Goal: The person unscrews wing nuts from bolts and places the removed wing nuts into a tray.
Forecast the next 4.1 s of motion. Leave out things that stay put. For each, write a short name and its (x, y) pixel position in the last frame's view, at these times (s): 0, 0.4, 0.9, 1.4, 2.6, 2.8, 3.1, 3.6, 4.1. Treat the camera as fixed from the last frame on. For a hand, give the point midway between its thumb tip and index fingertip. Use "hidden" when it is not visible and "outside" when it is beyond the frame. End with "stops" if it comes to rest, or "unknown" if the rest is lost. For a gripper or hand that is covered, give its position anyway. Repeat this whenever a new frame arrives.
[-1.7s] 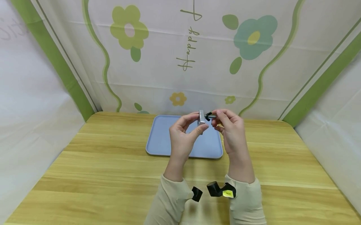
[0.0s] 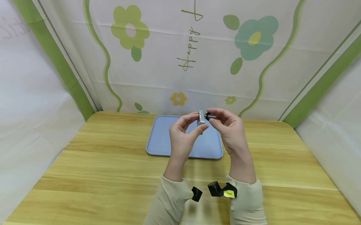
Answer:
right hand: (209, 115) (210, 117) (220, 110) (215, 113) (209, 116) (209, 116) (219, 110) (215, 113) (210, 114)

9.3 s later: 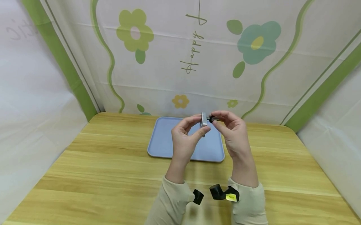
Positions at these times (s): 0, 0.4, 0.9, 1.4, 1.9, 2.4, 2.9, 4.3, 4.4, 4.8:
right hand: (213, 117) (222, 113) (219, 115) (215, 116) (213, 118) (220, 114) (220, 115) (213, 118) (215, 117) (221, 115)

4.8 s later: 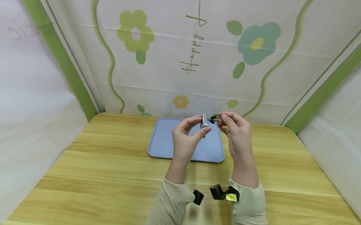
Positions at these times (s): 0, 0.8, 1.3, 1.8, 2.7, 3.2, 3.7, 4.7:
right hand: (221, 115) (217, 117) (214, 117) (214, 118) (221, 114) (219, 115) (216, 117) (214, 119)

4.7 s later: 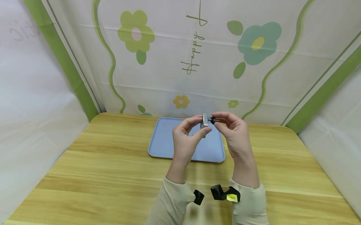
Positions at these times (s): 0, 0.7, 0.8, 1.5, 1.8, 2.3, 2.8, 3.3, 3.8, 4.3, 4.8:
right hand: (215, 119) (222, 114) (222, 114) (220, 116) (219, 117) (217, 117) (217, 119) (215, 120) (224, 115) (220, 116) (217, 117)

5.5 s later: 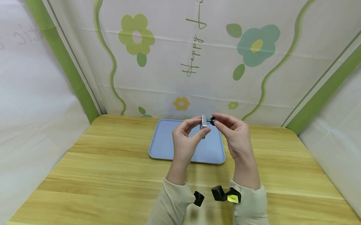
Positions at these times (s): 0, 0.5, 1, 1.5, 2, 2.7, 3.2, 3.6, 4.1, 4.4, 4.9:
right hand: (214, 119) (214, 120) (223, 116) (218, 118) (215, 119) (214, 121) (223, 116) (220, 117) (216, 118) (215, 119) (214, 121)

